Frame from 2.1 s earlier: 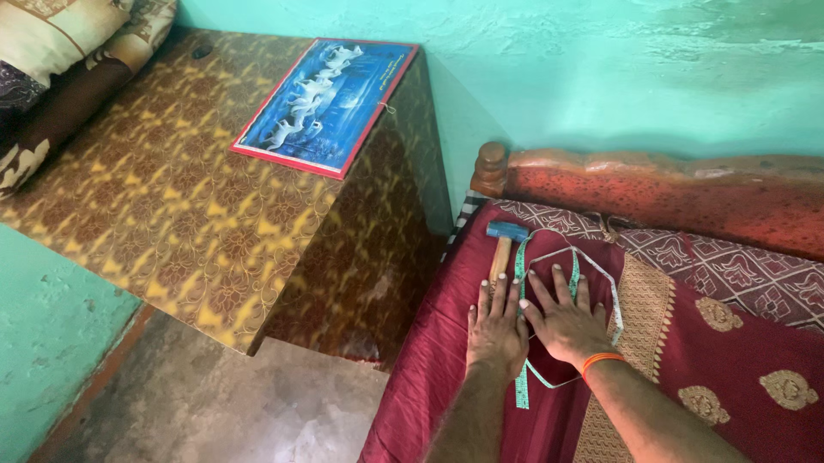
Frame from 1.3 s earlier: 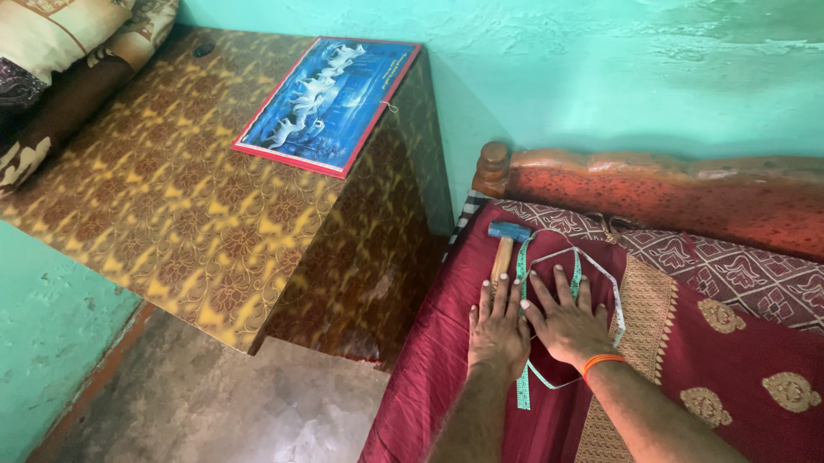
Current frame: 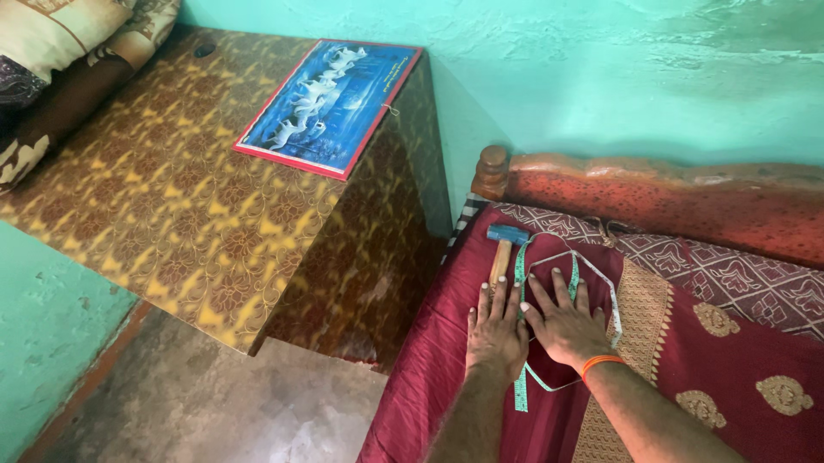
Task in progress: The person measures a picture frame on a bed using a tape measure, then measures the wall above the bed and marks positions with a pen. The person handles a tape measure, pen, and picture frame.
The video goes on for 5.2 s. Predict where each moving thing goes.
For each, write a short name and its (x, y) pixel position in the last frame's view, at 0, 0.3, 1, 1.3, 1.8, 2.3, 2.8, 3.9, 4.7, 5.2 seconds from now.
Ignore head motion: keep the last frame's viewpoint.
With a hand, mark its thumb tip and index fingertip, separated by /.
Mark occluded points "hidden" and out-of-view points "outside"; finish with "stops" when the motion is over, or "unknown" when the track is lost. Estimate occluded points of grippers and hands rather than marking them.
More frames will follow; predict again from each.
green and white tape measure: (573, 260) (573, 260) (573, 260) (573, 260) (534, 291) (531, 291) (536, 292) (549, 303) (536, 330) (554, 314)
left hand: (520, 321)/(515, 283) (520, 317)/(515, 282) (513, 319)/(515, 303) (515, 311)/(515, 306) (524, 303)/(522, 289) (519, 292)/(518, 292) (527, 295)/(516, 297) (498, 340)/(505, 321) (457, 263)/(465, 252) (385, 179)/(389, 164)
right hand: (525, 309)/(533, 278) (526, 310)/(534, 276) (548, 296)/(545, 267) (552, 294)/(544, 265) (547, 293)/(534, 268) (542, 288)/(539, 283) (546, 288)/(551, 283) (546, 307)/(541, 294) (465, 260)/(455, 234) (382, 160)/(352, 123)

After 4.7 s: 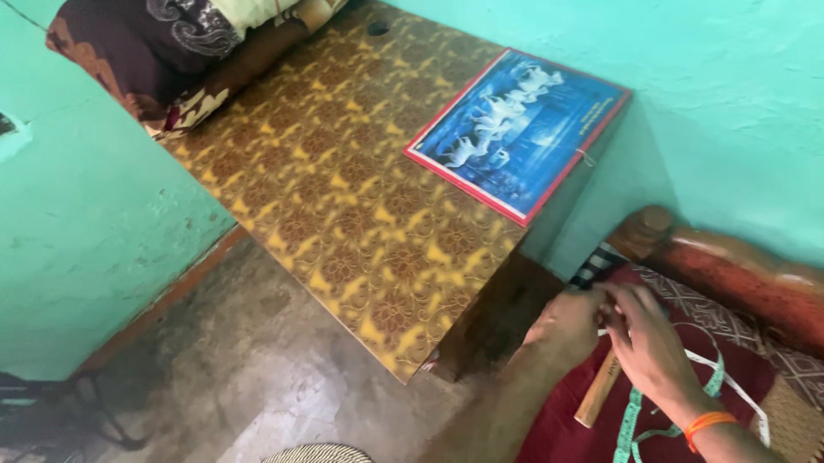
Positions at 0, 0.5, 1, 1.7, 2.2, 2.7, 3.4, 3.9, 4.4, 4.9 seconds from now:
red-framed picture of white horses: (519, 131) (519, 131) (519, 131) (571, 142) (589, 138) (721, 204) outside outside outside outside
green and white tape measure: (633, 399) (656, 387) stops
left hand: (598, 319)/(608, 308) (578, 220)/(585, 204) (523, 176)/(502, 141) (517, 183)/(452, 134) (494, 139)/(498, 166) (588, 222)/(608, 233) (748, 406)/(736, 399) (794, 458)/(775, 445) (758, 447)/(737, 426) (764, 434)/(752, 414)
right hand: (609, 318)/(604, 286) (591, 203)/(575, 155) (528, 175)/(537, 137) (535, 199)/(557, 160) (587, 190)/(644, 152) (755, 239)/outside outside outside outside outside

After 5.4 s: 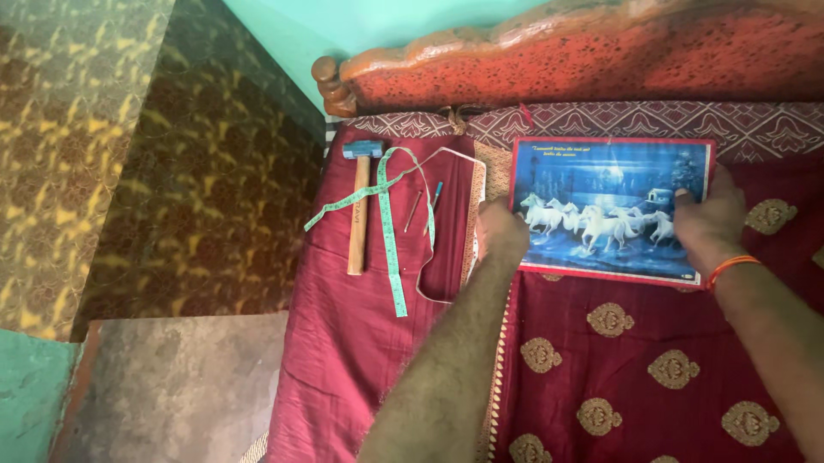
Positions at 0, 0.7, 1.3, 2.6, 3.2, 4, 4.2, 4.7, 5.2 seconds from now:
red-framed picture of white horses: (610, 208) (609, 213) (608, 212) (599, 228) stops
green and white tape measure: (384, 193) (384, 193) (384, 193) (435, 207) (421, 128) (469, 126) (483, 118) (505, 130) (578, 120)
left hand: (520, 215)/(517, 201) (523, 218)/(510, 193) (524, 221)/(508, 191) (478, 214)/(473, 192) (455, 171)/(454, 159) (435, 134)/(441, 133) (427, 124)/(427, 123) (499, 123)/(498, 113) (547, 116)/(525, 120)
right hand: (679, 192)/(701, 169) (674, 200)/(708, 173) (674, 200)/(718, 174) (508, 193)/(514, 147) (464, 185)/(436, 142) (483, 136)/(491, 129) (521, 125)/(533, 117) (495, 121)/(495, 95) (608, 113)/(618, 133)

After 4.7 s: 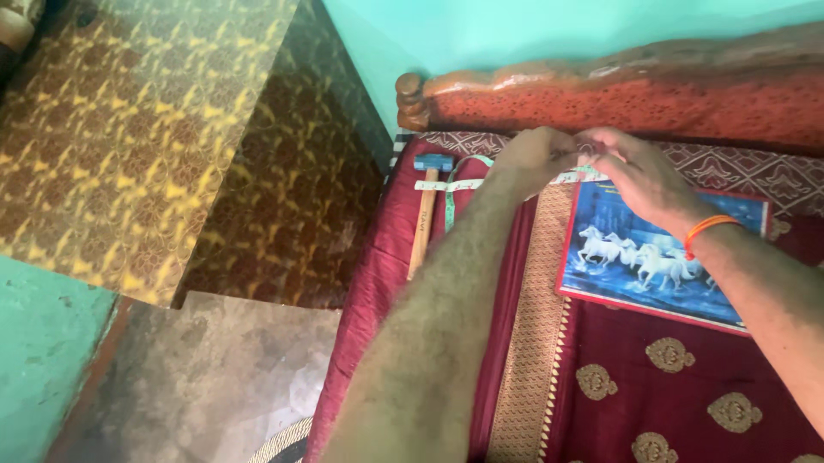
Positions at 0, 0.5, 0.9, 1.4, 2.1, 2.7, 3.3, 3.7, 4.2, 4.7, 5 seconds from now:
green and white tape measure: (582, 170) (648, 169) (695, 199) (679, 267) (732, 218) (723, 221) (689, 283) (687, 220) (689, 245) (642, 222) (629, 238)
left hand: (581, 162)/(578, 155) (625, 162)/(600, 164) (654, 183)/(633, 181) (675, 208)/(659, 209) (675, 210)/(666, 202) (661, 213)/(648, 212) (665, 223)/(665, 205) (627, 216)/(629, 211) (632, 214)/(633, 207) (623, 216)/(617, 213) (596, 226)/(592, 226)
right hand: (586, 158)/(583, 140) (677, 166)/(680, 185) (739, 201)/(743, 224) (688, 198)/(668, 213) (793, 224)/(807, 204) (769, 215)/(783, 238) (696, 229)/(689, 221) (742, 229)/(731, 240) (692, 229)/(687, 195) (665, 223)/(658, 239) (657, 252)/(660, 246)

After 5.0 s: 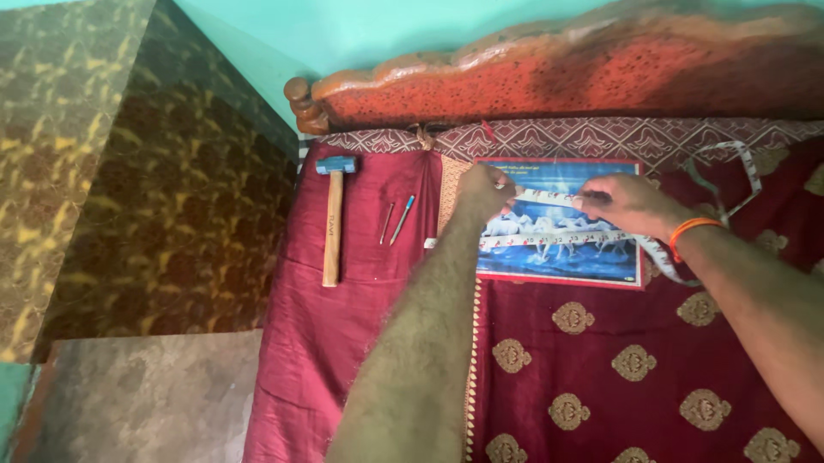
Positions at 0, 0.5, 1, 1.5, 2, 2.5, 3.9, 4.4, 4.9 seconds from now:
green and white tape measure: (548, 198) (535, 221) (555, 213) (585, 235) (614, 236) (617, 268) (578, 237) (573, 221) (538, 213)
left hand: (516, 190)/(513, 192) (497, 213)/(496, 206) (519, 210)/(522, 202) (543, 190)/(523, 169) (570, 319)/(561, 278) (580, 314)/(570, 277) (534, 236)/(529, 231) (494, 224)/(503, 210) (502, 210)/(504, 201)
right hand: (575, 209)/(580, 201) (571, 242)/(572, 227) (588, 221)/(591, 217) (547, 196)/(543, 196) (579, 190)/(578, 183) (575, 218)/(571, 185) (619, 238)/(629, 237) (643, 228)/(650, 223) (565, 219)/(569, 200)

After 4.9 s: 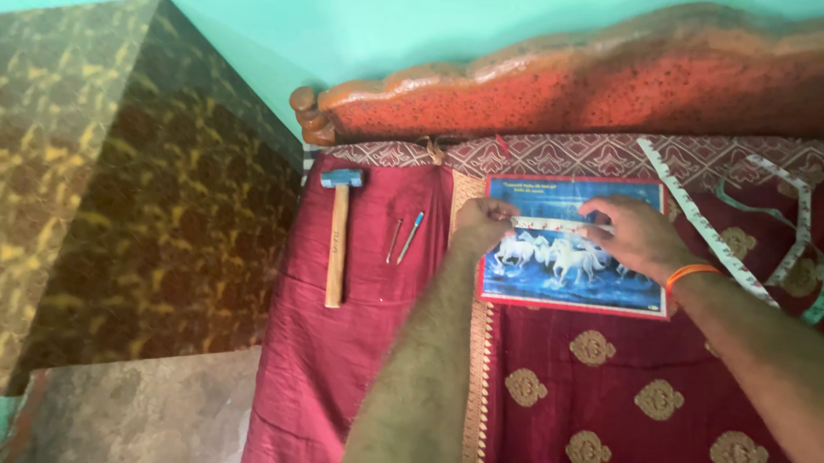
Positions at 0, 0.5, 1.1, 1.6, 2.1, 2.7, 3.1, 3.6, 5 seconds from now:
green and white tape measure: (551, 225) (553, 193) (560, 172) (563, 171) (567, 172) (572, 174) stops
left hand: (513, 222)/(516, 213) (503, 191)/(501, 181) (486, 164)/(492, 157) (477, 165)/(481, 157) (472, 163)/(476, 158) stops
right hand: (581, 232)/(584, 212) (596, 198)/(598, 190) (614, 176)/(616, 169) (630, 172)/(633, 167) (627, 176)/(635, 169) (637, 178)/(645, 172) (652, 176)/(659, 170) (663, 175)/(660, 173) (659, 177)/(657, 174)

